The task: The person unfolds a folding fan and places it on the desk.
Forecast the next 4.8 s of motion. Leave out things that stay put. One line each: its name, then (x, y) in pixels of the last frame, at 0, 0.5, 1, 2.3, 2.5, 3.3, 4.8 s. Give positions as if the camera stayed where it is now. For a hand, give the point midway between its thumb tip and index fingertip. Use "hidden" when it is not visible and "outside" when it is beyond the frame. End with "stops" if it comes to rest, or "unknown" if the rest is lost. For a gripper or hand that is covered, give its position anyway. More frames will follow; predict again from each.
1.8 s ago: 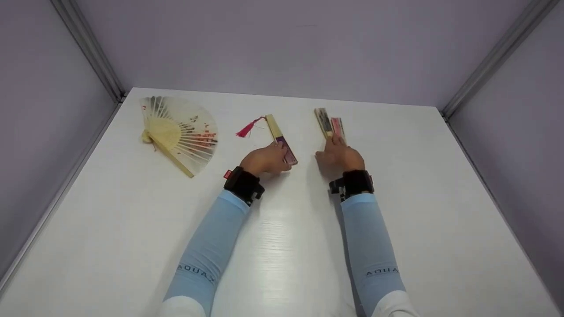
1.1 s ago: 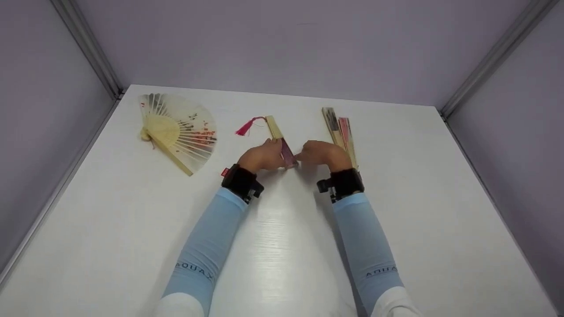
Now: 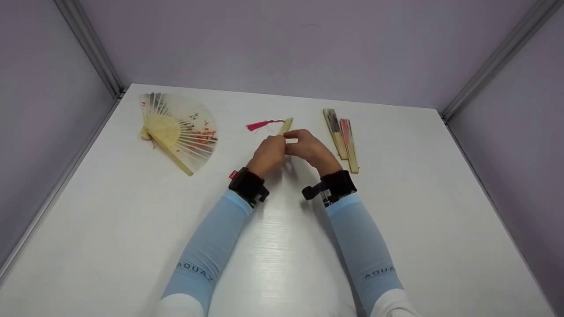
purple folding fan with pink tassel: (281, 135) (279, 144) (285, 127) (290, 115) (290, 114) (291, 108) (291, 101)
left hand: (285, 152) (278, 148) (287, 111) (290, 125) (289, 125) (285, 122) (279, 117)
right hand: (281, 141) (279, 152) (284, 125) (290, 118) (291, 119) (297, 117) (307, 115)

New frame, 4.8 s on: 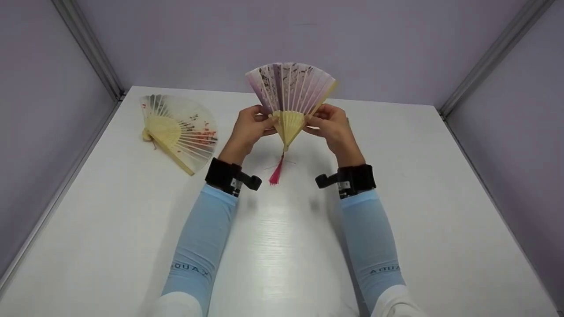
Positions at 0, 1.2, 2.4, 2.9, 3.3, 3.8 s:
purple folding fan with pink tassel: (290, 100) (287, 88) (273, 80) (255, 90) (256, 99) (251, 95)
left hand: (278, 116) (265, 105) (259, 103) (242, 104) stops
right hand: (306, 113) (315, 108) (311, 106) (314, 115) (319, 114) (290, 129)

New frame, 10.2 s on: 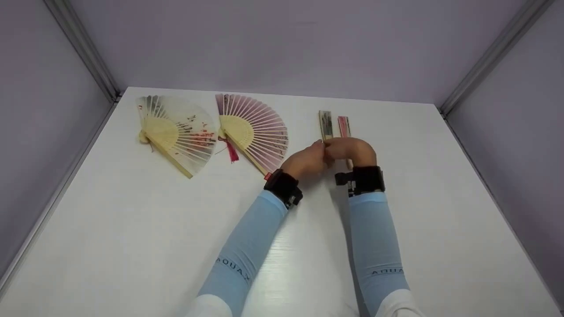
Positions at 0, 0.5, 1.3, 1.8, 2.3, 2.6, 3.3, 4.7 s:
white folding fan with butterflies and blossoms: (328, 135) (326, 140) (326, 139) (322, 138) (321, 128) (314, 105) (286, 101) (290, 99)
closed bamboo fan with pink folds: (346, 135) (357, 134) (388, 144) stops
left hand: (328, 151) (329, 169) (333, 153) (326, 154) (319, 134) (313, 119) (287, 115) (287, 115)
right hand: (325, 151) (346, 154) (338, 139) (330, 145) (324, 136) (316, 122) (287, 120) (293, 120)

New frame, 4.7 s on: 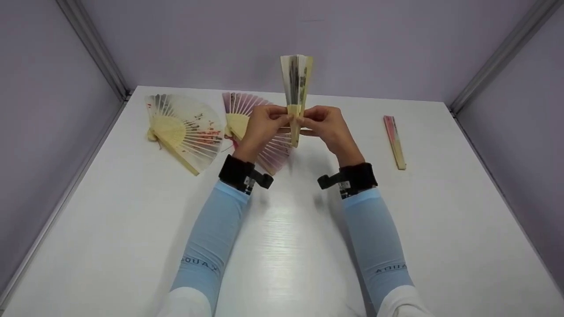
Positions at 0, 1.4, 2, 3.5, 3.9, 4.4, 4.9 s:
white folding fan with butterflies and blossoms: (295, 97) (296, 91) (295, 88) (293, 71) stops
left hand: (293, 113) (291, 112) (288, 111) (273, 98) (273, 98) (283, 101) (279, 100)
right hand: (298, 118) (303, 115) (306, 114) (316, 103) stops

